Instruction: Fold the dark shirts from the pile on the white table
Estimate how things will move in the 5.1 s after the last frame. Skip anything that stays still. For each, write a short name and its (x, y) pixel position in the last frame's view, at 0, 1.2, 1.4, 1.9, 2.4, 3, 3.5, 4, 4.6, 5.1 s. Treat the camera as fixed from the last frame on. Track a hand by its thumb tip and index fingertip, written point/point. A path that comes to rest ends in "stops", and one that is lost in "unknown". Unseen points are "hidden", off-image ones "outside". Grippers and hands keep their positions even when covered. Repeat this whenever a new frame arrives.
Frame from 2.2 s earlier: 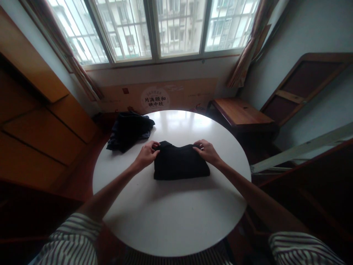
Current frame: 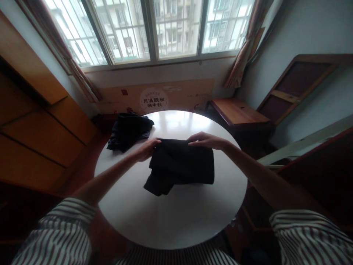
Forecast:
folded black shirt: (181, 163) (180, 164) (184, 161) (182, 158) (186, 160) (188, 160) (207, 145) (220, 139) stops
left hand: (162, 141)/(164, 141) (167, 149)/(166, 140) (177, 142)/(180, 135) (173, 138)/(175, 136) unknown
right hand: (189, 145)/(186, 146) (199, 157)/(196, 149) (201, 169)/(200, 162) (188, 180)/(181, 163) (188, 153)/(187, 150) (183, 145)/(186, 139) (211, 136)/(211, 130) (210, 129)/(212, 122) (200, 152)/(199, 143) (182, 151)/(178, 145)

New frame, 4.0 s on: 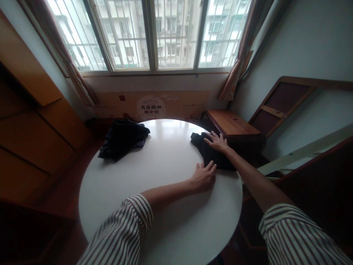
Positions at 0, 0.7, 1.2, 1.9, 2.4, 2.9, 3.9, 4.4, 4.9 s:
black polo shirt: (125, 136) (125, 136) (129, 135) (156, 161) (158, 161) (147, 163) (155, 165) (159, 166) (159, 163)
left hand: (216, 177)/(217, 165) (155, 150)/(153, 144) (138, 137)/(137, 135) (133, 145)/(138, 141) (156, 161)/(159, 159) (121, 139)/(121, 135) (144, 124)/(150, 130) (147, 146)/(144, 136) (139, 130)/(135, 123)
right hand: (205, 140)/(208, 134) (195, 164)/(194, 154) (177, 163)/(174, 157) (176, 159)/(177, 143) (172, 162)/(178, 142) (173, 161)/(171, 158) (172, 174)/(169, 164) (178, 152)/(176, 155) (181, 158)/(176, 159)

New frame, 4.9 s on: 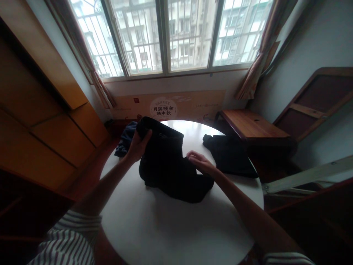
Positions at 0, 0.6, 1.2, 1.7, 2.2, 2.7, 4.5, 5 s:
black polo shirt: (170, 163) (174, 167) (179, 161) (177, 165) (176, 165) (175, 163) (177, 190) (176, 197)
left hand: (150, 130)/(147, 124) (151, 143)/(154, 136) (173, 166)/(175, 157) (166, 191)/(172, 184) (160, 189)/(167, 183) (159, 177)/(164, 176) unknown
right hand: (192, 160)/(187, 161) (199, 148)/(197, 144) (188, 168)/(192, 166) (194, 181)/(199, 186) (190, 195)/(183, 185) (197, 184)/(194, 187) (195, 164)/(197, 157) (208, 190)/(210, 191)

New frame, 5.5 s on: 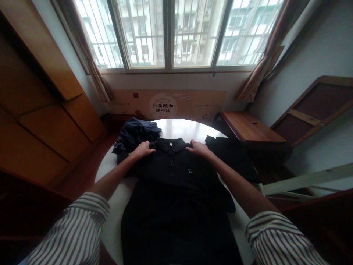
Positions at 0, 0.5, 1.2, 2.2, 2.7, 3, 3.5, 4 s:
black polo shirt: (176, 197) (178, 181) (181, 181) (180, 187) (179, 179) (179, 178) (180, 176) (180, 175)
left hand: (155, 151)/(150, 147) (157, 115)/(161, 109) (139, 239)/(154, 227) (128, 225)/(138, 221) (179, 158)/(177, 148) stops
right hand: (188, 148)/(190, 144) (194, 115)/(195, 112) unknown

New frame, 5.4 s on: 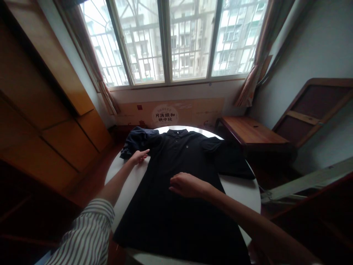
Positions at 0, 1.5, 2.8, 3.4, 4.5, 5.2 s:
black polo shirt: (179, 184) (180, 180) (177, 177) (177, 180) (177, 173) (179, 175)
left hand: (151, 149)/(146, 154) (157, 141)/(158, 140) (171, 155)/(171, 147) stops
right hand: (170, 191)/(174, 191) (138, 232)/(131, 204) (151, 211)/(147, 197) (206, 141)/(213, 136) unknown

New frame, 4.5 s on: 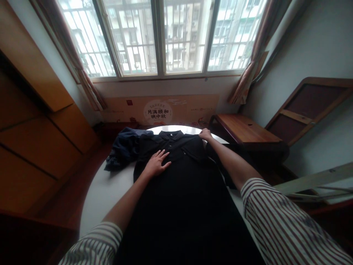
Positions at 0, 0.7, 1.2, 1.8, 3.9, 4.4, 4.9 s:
black polo shirt: (178, 187) (180, 188) (179, 204) (183, 216) (181, 214) (181, 213) (179, 220)
left hand: (171, 163)/(169, 153) (171, 163)/(169, 153) (163, 165)/(164, 162) outside outside (124, 195)/(118, 198) (121, 184)/(119, 185)

